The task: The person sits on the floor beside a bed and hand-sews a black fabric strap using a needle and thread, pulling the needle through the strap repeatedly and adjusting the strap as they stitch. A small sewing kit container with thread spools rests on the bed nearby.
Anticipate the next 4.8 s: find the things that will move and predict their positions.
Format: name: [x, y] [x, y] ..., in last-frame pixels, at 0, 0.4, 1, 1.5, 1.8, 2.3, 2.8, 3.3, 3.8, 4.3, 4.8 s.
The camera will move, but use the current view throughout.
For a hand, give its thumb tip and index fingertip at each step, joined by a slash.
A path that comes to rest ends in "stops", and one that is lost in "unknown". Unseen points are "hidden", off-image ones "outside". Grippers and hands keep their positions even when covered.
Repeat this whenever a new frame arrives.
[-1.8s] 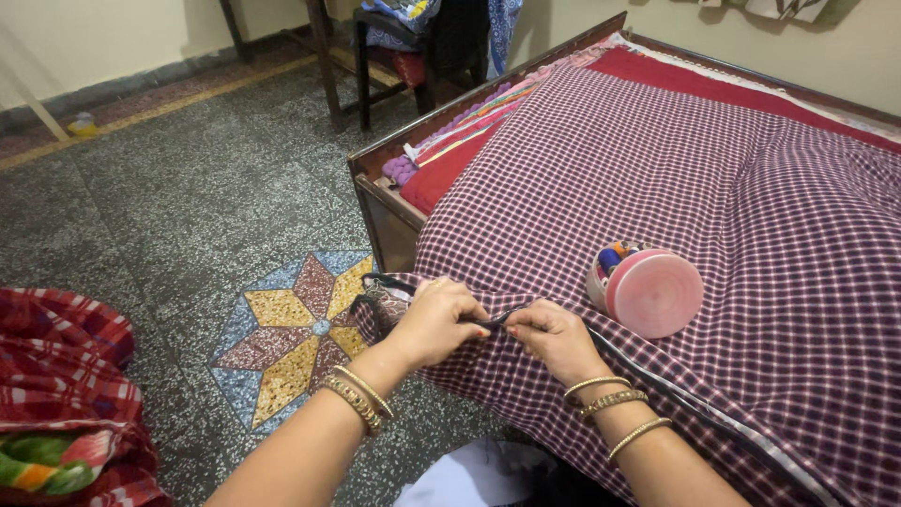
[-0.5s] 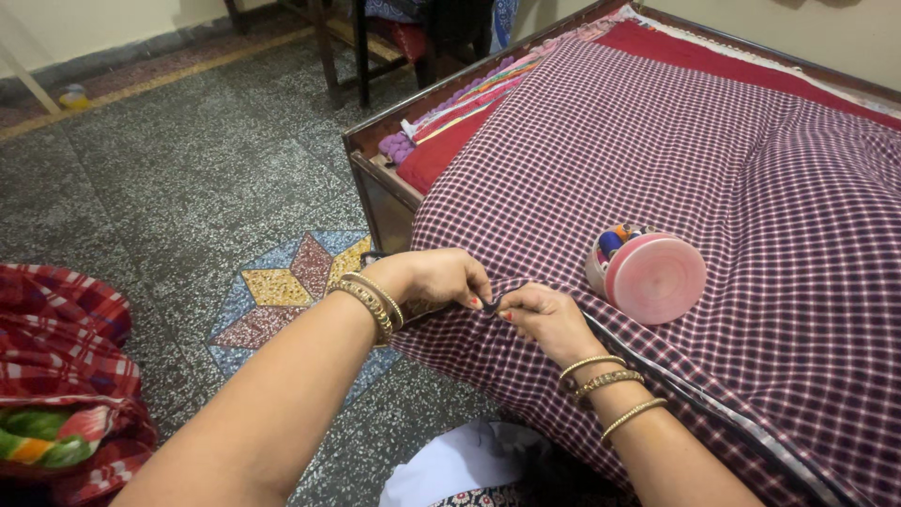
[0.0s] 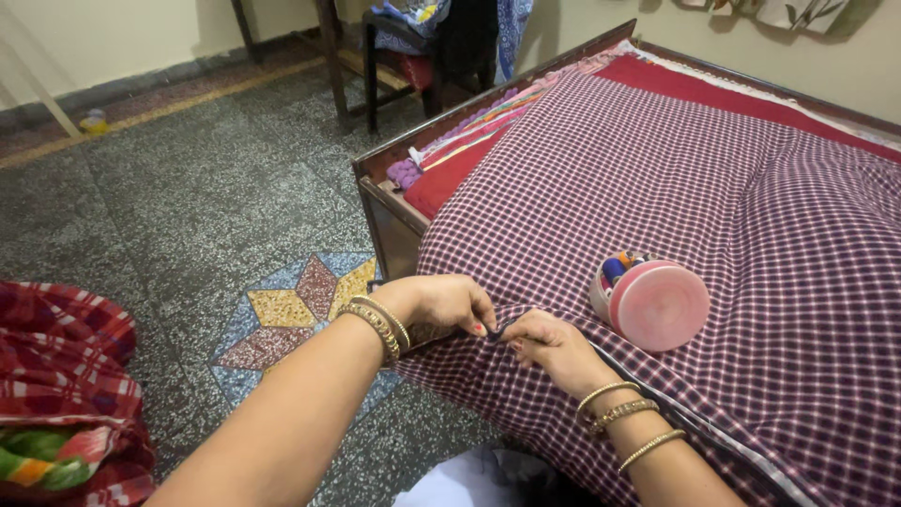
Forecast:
sewing needle with thread: [501, 337] [506, 340] [505, 339] [499, 339] [481, 333] [473, 333] [573, 334] [609, 317] [516, 328] [546, 490] [506, 323]
left hand: [483, 336]/[493, 332] [483, 340]/[492, 339] [484, 338]/[493, 336] [484, 341]/[493, 339] [482, 340]/[490, 340] [477, 340]/[488, 341] [486, 332]/[494, 327] [491, 318]/[497, 316] [491, 321]/[498, 316] [489, 316]/[496, 313] [485, 322]/[491, 314]
right hand: [517, 347]/[504, 342] [513, 345]/[517, 334] [518, 346]/[507, 328] [503, 345]/[509, 320] [489, 352]/[481, 336] [470, 362]/[466, 345] [589, 339]/[581, 338] [633, 305]/[625, 289] [527, 353]/[522, 343] [553, 500]/[548, 495] [514, 322]/[504, 325]

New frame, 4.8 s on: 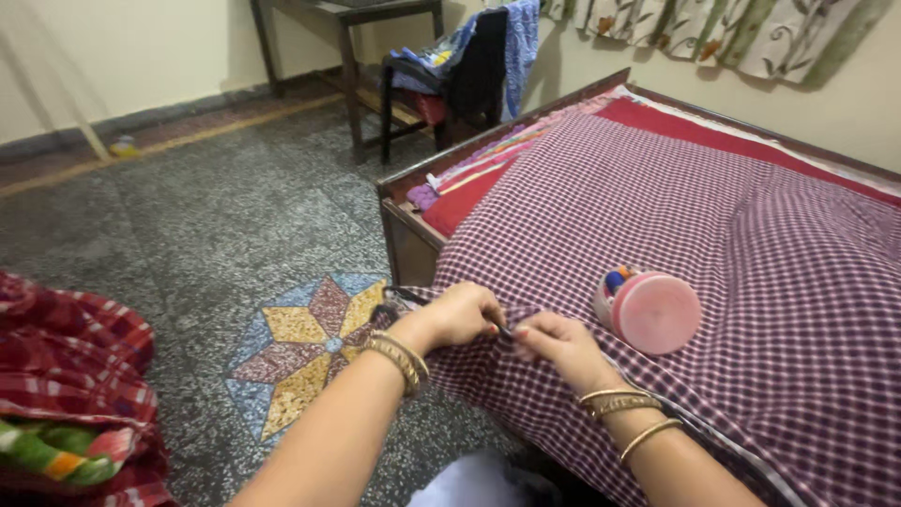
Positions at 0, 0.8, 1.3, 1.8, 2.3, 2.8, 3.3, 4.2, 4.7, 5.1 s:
purple checkered quilt cover with black edging: [662, 259] [650, 258] [663, 254] [686, 263] [688, 262] [712, 281] [705, 287] [723, 295] [758, 297] [772, 294]
left hand: [496, 333]/[501, 326] [390, 304]/[396, 296] [417, 288]/[423, 285] [469, 352]/[493, 271] [464, 278]/[473, 258] [499, 256]/[501, 237] [525, 345]/[535, 308] [558, 298]/[553, 291] [583, 259]/[590, 250] [591, 287]/[585, 270]
right hand: [523, 333]/[514, 336] [524, 353]/[528, 324] [573, 347]/[573, 333] [665, 347]/[672, 329] [654, 345]/[657, 331] [643, 321]/[640, 311] [621, 304]/[622, 301] [632, 322]/[642, 297] [598, 304]/[622, 278] [620, 342]/[632, 331]

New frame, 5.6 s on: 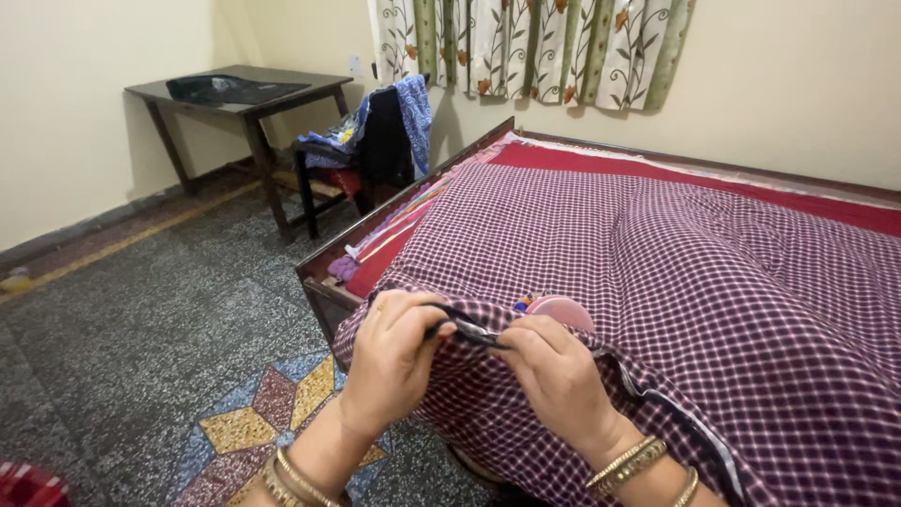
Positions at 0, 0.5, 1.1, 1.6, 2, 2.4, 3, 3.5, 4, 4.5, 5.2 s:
sewing needle with thread: hidden hidden hidden hidden hidden hidden [513, 350] [509, 353] [513, 353] [507, 363] [497, 358]
left hand: [449, 327]/[442, 315] [451, 313]/[439, 304] [478, 348]/[473, 330] [469, 360]/[464, 335] [459, 352]/[459, 334] [459, 346]/[462, 336] [450, 355]/[456, 351] [466, 350]/[469, 334] [466, 342]/[466, 324] [460, 347]/[456, 331] [463, 345]/[465, 332]
right hand: [500, 350]/[503, 336] [493, 356]/[495, 338] [504, 349]/[501, 338] [501, 358]/[501, 347] [493, 376]/[498, 347] [511, 369]/[511, 342] [518, 357]/[509, 342] [516, 361]/[512, 340] [523, 355]/[527, 342] [516, 369]/[508, 364] [507, 372]/[496, 362]

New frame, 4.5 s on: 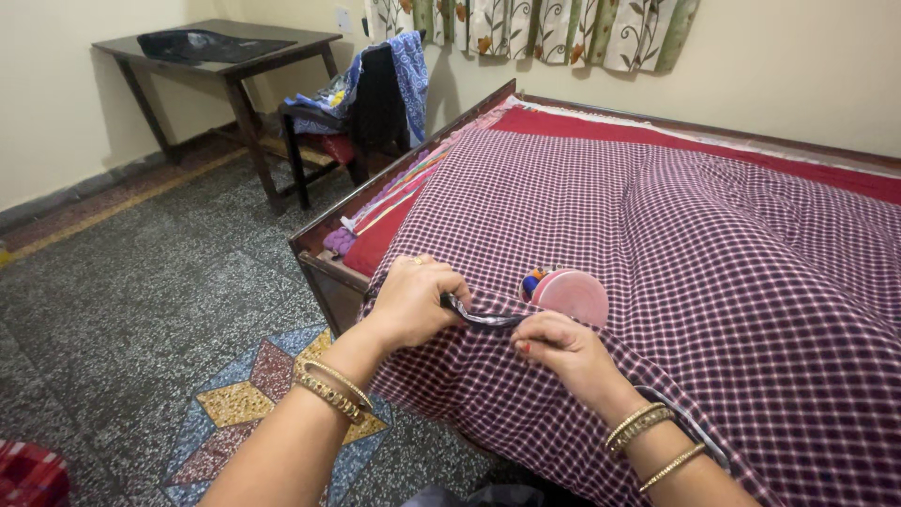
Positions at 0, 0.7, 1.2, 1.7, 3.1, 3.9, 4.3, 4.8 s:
sewing needle with thread: [514, 339] [503, 335] [497, 333] [495, 326] [488, 329] [477, 331] [480, 335] [489, 335]
right hand: [524, 346]/[514, 340] [514, 349]/[503, 338] [510, 345]/[501, 334] [506, 339]/[498, 327] [496, 336]/[491, 330] [483, 336]/[486, 331] [491, 342]/[486, 338] [500, 342]/[491, 340]

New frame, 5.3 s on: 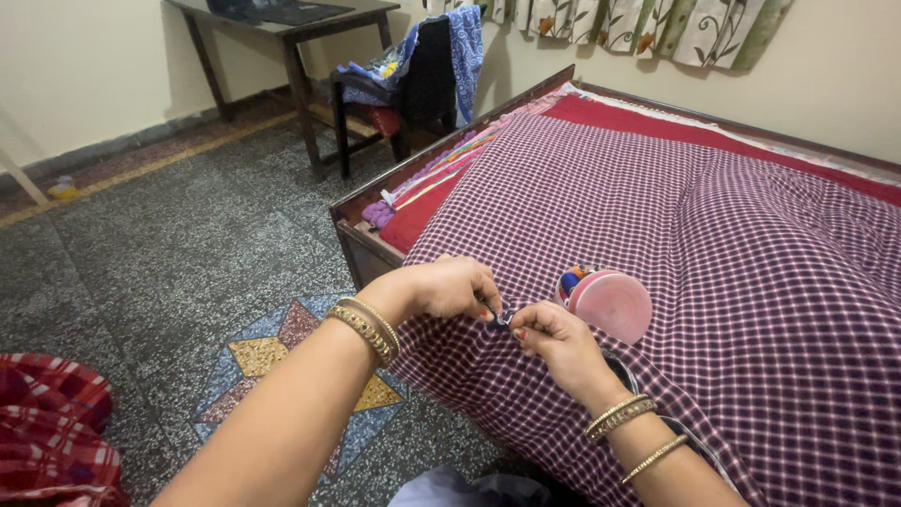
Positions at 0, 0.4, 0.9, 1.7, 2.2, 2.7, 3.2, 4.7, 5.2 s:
sewing needle with thread: [510, 327] [510, 330] [488, 325] [473, 415] [676, 342] [542, 339] [725, 402] [491, 441] [461, 391]
left hand: [485, 322]/[495, 317] [483, 326]/[496, 321] [484, 320]/[494, 316] [483, 308]/[488, 303] [482, 303]/[486, 297] [473, 308]/[479, 299] [476, 300]/[479, 293] [473, 303]/[478, 295] [467, 310]/[471, 301]
right hand: [521, 333]/[514, 327] [516, 331]/[513, 315] [496, 341]/[495, 324] [485, 414]/[489, 421] [698, 368]/[695, 371] [559, 345]/[547, 334] [740, 413]/[741, 415] [509, 462]/[507, 458] [472, 406]/[472, 398]

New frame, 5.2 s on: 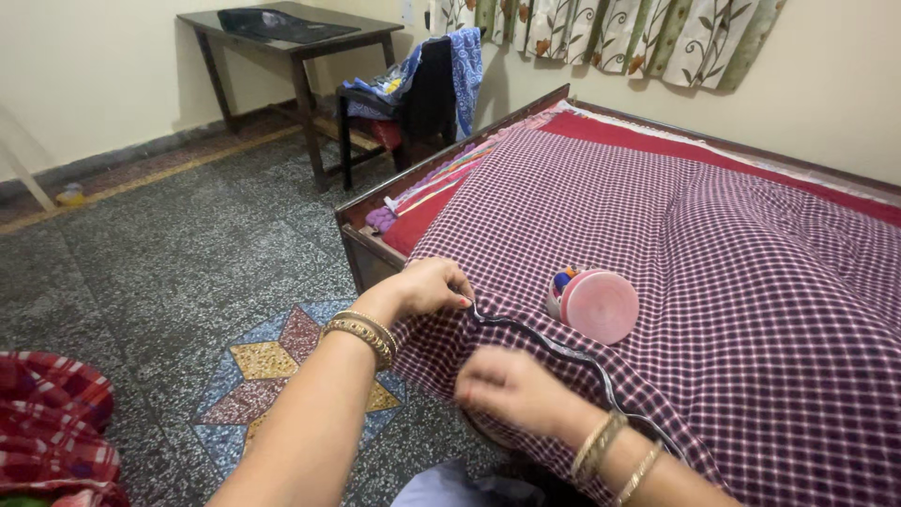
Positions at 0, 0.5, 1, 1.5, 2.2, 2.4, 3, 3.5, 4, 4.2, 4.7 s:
purple checkered quilt cover with black edging: [648, 270] [635, 263] [633, 264] [633, 261] [630, 260] [628, 260] stops
sewing needle with thread: [459, 384] [498, 323] [501, 318] [481, 335] [473, 329] [472, 330] [461, 333] [465, 328] [456, 326] stops
left hand: [466, 310]/[469, 302] [447, 332]/[457, 298] [457, 339]/[464, 316] [453, 322]/[453, 312] [454, 324]/[450, 313] [440, 335]/[444, 314] [428, 334]/[431, 320] [434, 322]/[438, 307] [430, 322]/[432, 311] stops
right hand: [469, 399]/[469, 391] [507, 324]/[507, 311] [511, 321]/[503, 313] [493, 343]/[485, 336] [483, 336]/[475, 327] [480, 335]/[475, 329] [470, 336]/[465, 330] [470, 335]/[469, 333] [460, 329]/[463, 326] stops

